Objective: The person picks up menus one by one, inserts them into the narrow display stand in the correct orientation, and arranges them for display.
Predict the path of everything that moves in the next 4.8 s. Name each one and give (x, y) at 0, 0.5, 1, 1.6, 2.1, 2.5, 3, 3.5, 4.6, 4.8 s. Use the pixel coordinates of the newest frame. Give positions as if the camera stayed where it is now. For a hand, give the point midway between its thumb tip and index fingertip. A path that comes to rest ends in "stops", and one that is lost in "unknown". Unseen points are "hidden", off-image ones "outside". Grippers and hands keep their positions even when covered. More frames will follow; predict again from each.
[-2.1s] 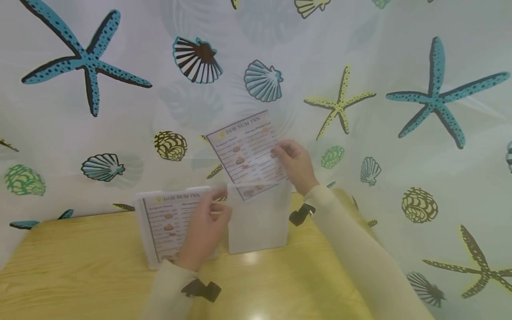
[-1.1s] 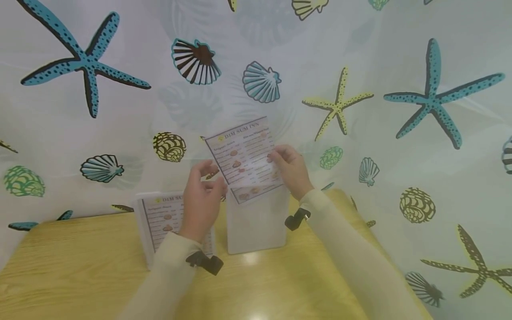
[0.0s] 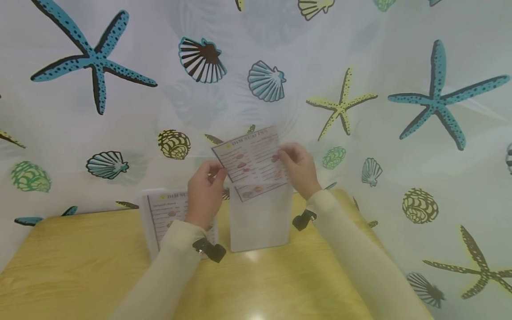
printed dim sum menu sheet: (251, 164) (257, 166) (258, 167) (261, 173) (262, 179) (262, 184) (262, 186) (261, 186) (262, 190) (261, 191)
right hand: (263, 152) (265, 155) (268, 156) (271, 158) (268, 161) (269, 162) (270, 163) (270, 164) (270, 170) (270, 168)

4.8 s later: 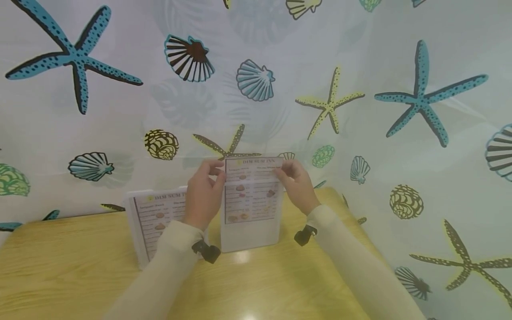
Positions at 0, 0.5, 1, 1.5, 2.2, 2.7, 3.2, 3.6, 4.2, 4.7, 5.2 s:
printed dim sum menu sheet: (252, 190) (252, 195) (252, 196) (251, 199) (252, 200) (252, 202) (252, 205) (251, 207) (251, 212) stops
left hand: (214, 166) (213, 169) (216, 168) (214, 170) (214, 170) (215, 166) (216, 171) (218, 169) (218, 174) (221, 181) (219, 181)

